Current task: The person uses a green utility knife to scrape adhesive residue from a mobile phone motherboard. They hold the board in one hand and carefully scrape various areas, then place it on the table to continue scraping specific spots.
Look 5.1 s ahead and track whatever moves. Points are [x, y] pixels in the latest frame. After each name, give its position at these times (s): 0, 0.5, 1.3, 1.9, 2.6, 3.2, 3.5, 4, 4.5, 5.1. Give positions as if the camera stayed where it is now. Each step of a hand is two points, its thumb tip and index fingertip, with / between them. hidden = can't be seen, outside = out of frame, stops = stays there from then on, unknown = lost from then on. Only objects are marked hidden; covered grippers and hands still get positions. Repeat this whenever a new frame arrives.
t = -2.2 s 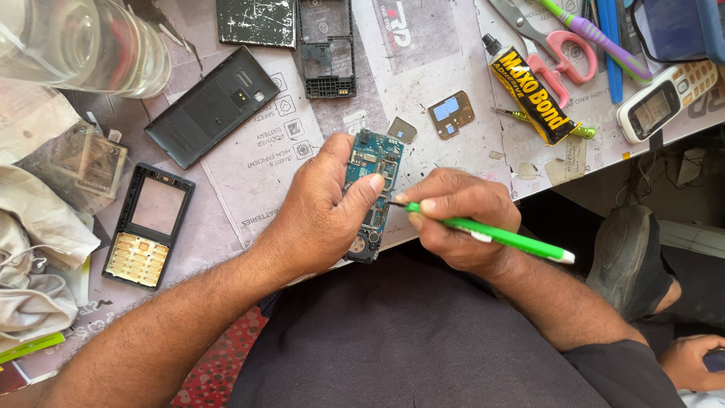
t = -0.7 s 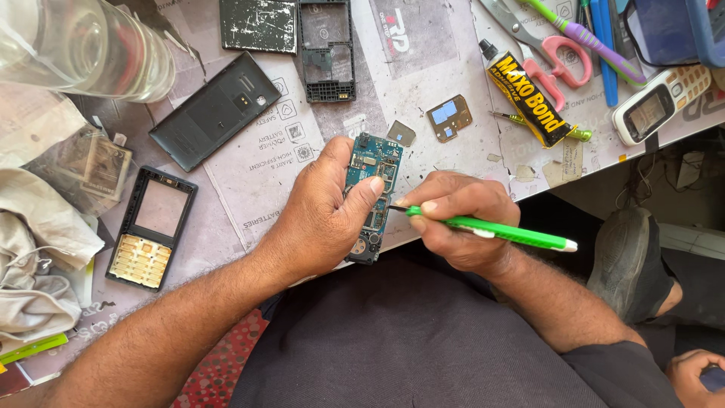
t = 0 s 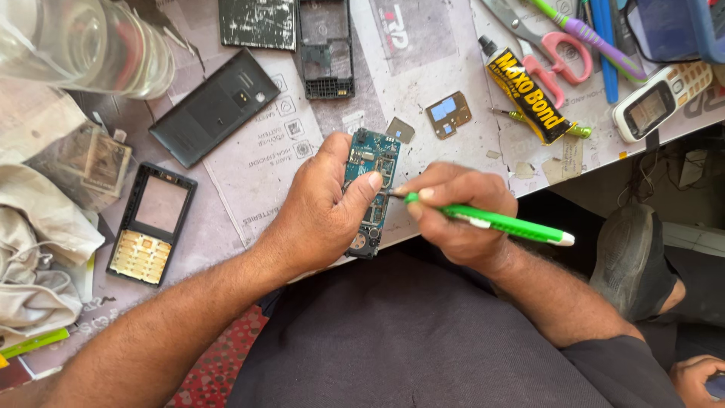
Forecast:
green utility knife: [487, 219] [491, 231] [490, 226] [491, 235] [489, 230] [486, 230] stops
left hand: [376, 177]/[360, 173] [376, 178]/[360, 170] [377, 176]/[362, 170] [372, 165]/[360, 154] stops
right hand: [411, 205]/[427, 197] [411, 216]/[425, 207] [413, 209]/[427, 200] [414, 223]/[427, 212] [412, 220]/[426, 211] [410, 212]/[428, 204] [411, 213]/[425, 205] [411, 213]/[428, 204] [409, 218]/[426, 210] [408, 213]/[427, 204]

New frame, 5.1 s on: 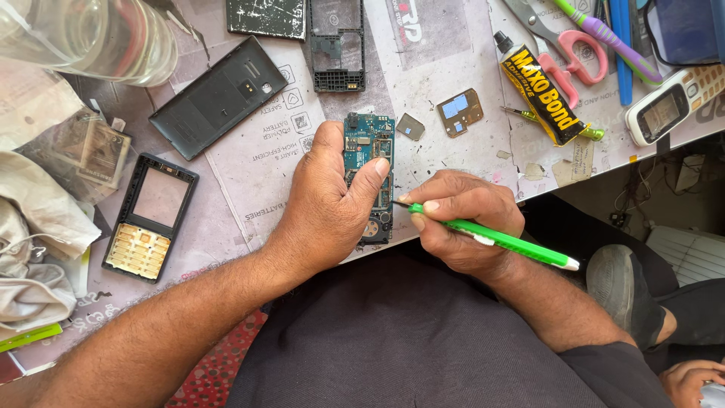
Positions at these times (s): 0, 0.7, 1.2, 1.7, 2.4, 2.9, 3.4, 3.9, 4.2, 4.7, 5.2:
green utility knife: [491, 235] [491, 237] [493, 232] [497, 227] [507, 214] [502, 219] stops
blue phone motherboard: [368, 179] [369, 180] [370, 180] [370, 181] [379, 190] stops
left hand: [382, 162]/[360, 150] [382, 163]/[360, 147] [382, 163]/[360, 149] [384, 165]/[363, 149] [376, 171]/[371, 161] [376, 173]/[370, 164] [376, 174]/[372, 158] [375, 172]/[371, 156] [374, 174]/[373, 158] [374, 173]/[371, 163] [375, 176]/[379, 159]
right hand: [412, 212]/[434, 203] [414, 216]/[431, 209] [416, 209]/[434, 201] [421, 205]/[437, 197] [427, 201]/[444, 191] [423, 209]/[437, 200] [424, 200]/[440, 190] [423, 208]/[437, 199] [424, 202]/[439, 193] [424, 201]/[441, 190] [422, 204]/[437, 195]

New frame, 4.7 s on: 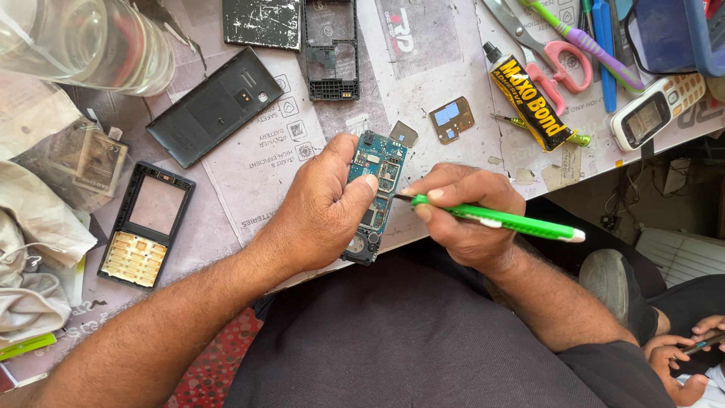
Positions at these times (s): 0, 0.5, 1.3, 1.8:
green utility knife: [495, 218] [492, 220] [552, 194] [519, 222]
blue phone motherboard: [372, 198] [374, 200] [403, 189] [393, 165]
left hand: [369, 179]/[366, 169] [370, 182]/[374, 165] [385, 211]/[396, 159] [385, 189]/[386, 133]
right hand: [419, 206]/[434, 196] [417, 209]/[430, 200] [465, 193]/[486, 177] [445, 194]/[468, 191]

